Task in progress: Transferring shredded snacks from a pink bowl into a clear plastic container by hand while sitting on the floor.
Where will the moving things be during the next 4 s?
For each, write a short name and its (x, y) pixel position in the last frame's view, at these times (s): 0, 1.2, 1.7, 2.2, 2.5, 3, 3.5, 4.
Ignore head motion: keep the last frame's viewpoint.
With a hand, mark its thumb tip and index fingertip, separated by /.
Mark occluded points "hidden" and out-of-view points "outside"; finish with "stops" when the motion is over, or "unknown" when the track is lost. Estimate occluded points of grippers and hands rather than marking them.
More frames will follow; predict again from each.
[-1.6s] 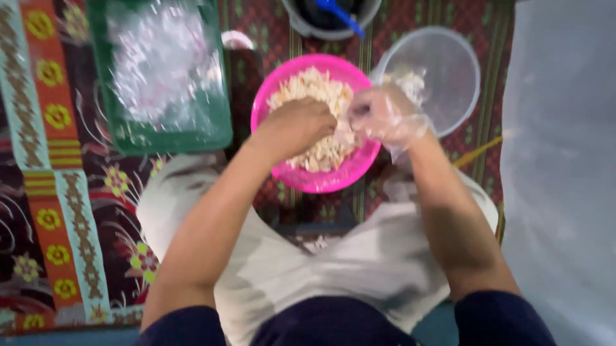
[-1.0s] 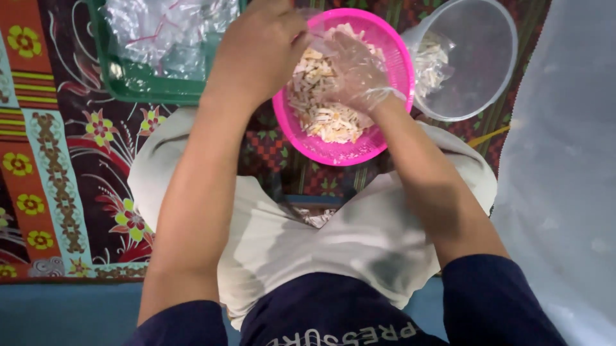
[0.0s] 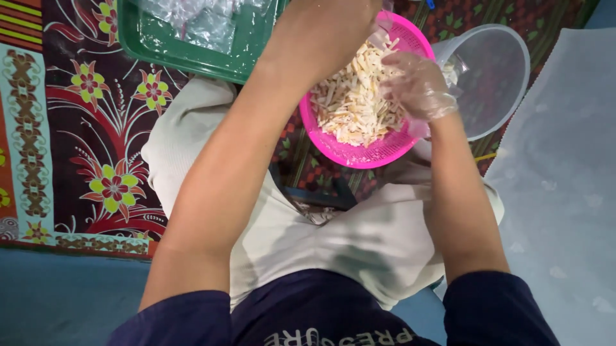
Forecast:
small clear plastic zip bag: (378, 34) (381, 53) (392, 56) (374, 35) (369, 35) (368, 41) (375, 62) (370, 43)
left hand: (365, 25)/(359, 20) (367, 51)/(369, 51) (379, 60)/(378, 55) (364, 40)/(362, 31) (364, 40)/(360, 35) (363, 42)/(370, 29) (367, 53)/(369, 51) (358, 38)/(359, 33)
right hand: (398, 91)/(384, 66) (442, 52)/(467, 40) (406, 62)/(421, 37) (337, 98)/(339, 84) (320, 103)/(323, 91) (370, 74)/(371, 67) (388, 56)/(395, 45) (354, 79)/(356, 75)

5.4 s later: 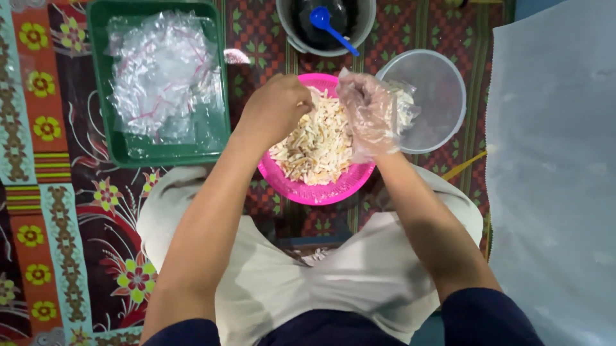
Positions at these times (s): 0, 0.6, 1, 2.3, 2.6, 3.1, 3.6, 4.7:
small clear plastic zip bag: (316, 100) (312, 102) (325, 102) (401, 87) stops
small clear plastic zip bag: hidden hidden hidden hidden hidden hidden (224, 102) (298, 169)
left hand: (308, 105)/(304, 107) (314, 97)/(306, 96) (320, 106)/(328, 89) (235, 91)/(224, 69) (193, 104)/(179, 84) (181, 97)/(182, 93) (214, 100)/(213, 97) (309, 151)/(312, 147)
right hand: (347, 86)/(344, 76) (338, 114)/(341, 94) (328, 111)/(335, 95) (412, 76)/(413, 75) (362, 113)/(366, 104) (350, 140)/(353, 128) (346, 153)/(348, 129) (306, 162)/(306, 162)

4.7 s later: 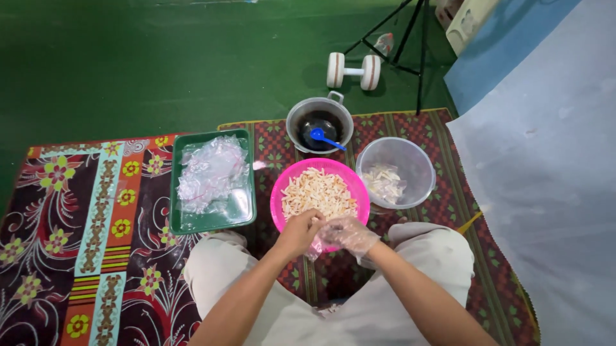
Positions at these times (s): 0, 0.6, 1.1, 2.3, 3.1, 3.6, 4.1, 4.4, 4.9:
small clear plastic zip bag: (315, 243) (318, 235) (320, 238) (325, 231) (299, 252) (295, 258) stops
left hand: (321, 226)/(323, 224) (312, 226)/(313, 225) (310, 228)/(307, 229) (308, 239)/(308, 237) (294, 246)/(298, 243) (289, 251)/(294, 246) stops
right hand: (320, 237)/(321, 237) (327, 234)/(323, 230) (326, 238)/(322, 233) (332, 223)/(331, 216) stops

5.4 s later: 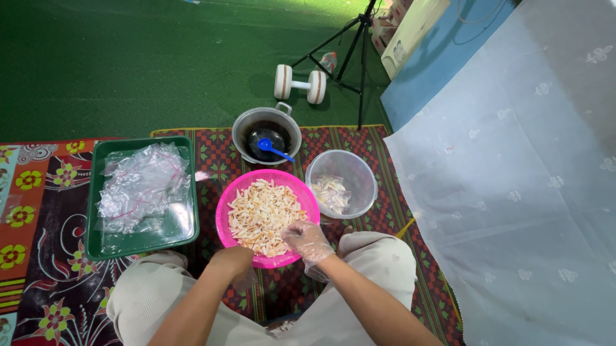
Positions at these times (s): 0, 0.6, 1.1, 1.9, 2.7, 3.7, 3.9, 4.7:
small clear plastic zip bag: (244, 280) (245, 280) (244, 279) (245, 279) (243, 278) (272, 237) (264, 223) (275, 242)
left hand: (237, 274)/(244, 266) (238, 272)/(243, 267) (236, 274)/(242, 267) (237, 273)/(243, 267) (239, 277)/(247, 269) (262, 233)/(261, 232) (251, 226)/(252, 221) (267, 242)/(266, 242)

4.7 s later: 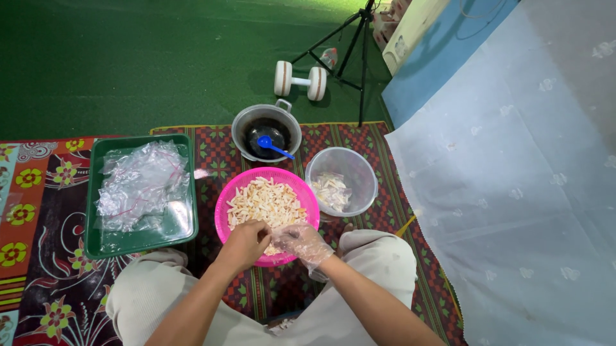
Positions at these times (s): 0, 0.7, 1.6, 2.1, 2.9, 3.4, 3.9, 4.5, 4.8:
small clear plastic zip bag: (276, 238) (275, 237) (275, 240) (277, 245) (275, 242) (254, 213) (246, 216) (264, 218) (262, 216)
left hand: (268, 239)/(268, 238) (273, 244)/(270, 244) (273, 249)/(270, 247) (268, 245)/(274, 247) (260, 243)/(259, 246) (248, 220)/(249, 218) (239, 222)/(241, 222) (258, 228)/(257, 227) (250, 226)/(251, 226)
right hand: (280, 243)/(278, 233) (282, 239)/(276, 238) (278, 239)/(274, 241) (282, 243)/(281, 245) (290, 236)/(292, 239) (283, 233)/(284, 237) (272, 242)/(272, 239) (272, 219)/(272, 211) (272, 216)/(273, 208)

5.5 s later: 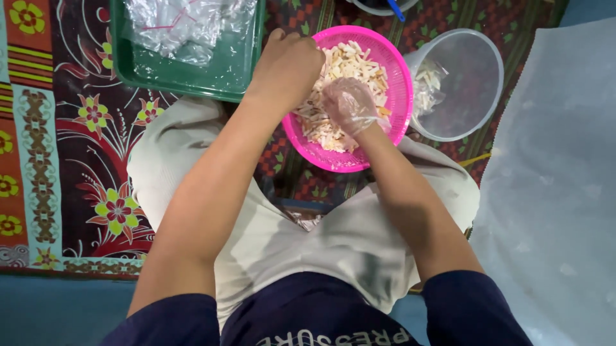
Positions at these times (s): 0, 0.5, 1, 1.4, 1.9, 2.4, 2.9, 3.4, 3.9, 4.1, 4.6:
small clear plastic zip bag: (321, 65) (337, 61) (345, 71) (347, 66) (332, 74) (329, 61) (349, 67) (335, 72) (343, 77) (354, 73) (350, 98)
left hand: (302, 69)/(307, 68) (310, 66)/(317, 68) (322, 78)/(327, 79) (329, 76)/(328, 78) (314, 77)/(311, 81) (311, 69)/(316, 67) (335, 76)/(334, 79) (331, 64)/(328, 63) (334, 77)/(343, 72) (344, 83)/(356, 62) (348, 97)/(348, 95)
right hand: (327, 99)/(331, 100) (354, 76)/(349, 66) (356, 77)/(359, 65) (352, 75)/(360, 65) (347, 84)/(342, 71) (347, 77)/(348, 74) (361, 71)/(362, 58) (350, 96)/(349, 98) (350, 77)/(357, 65) (352, 88)/(358, 74) (349, 108)/(354, 94)

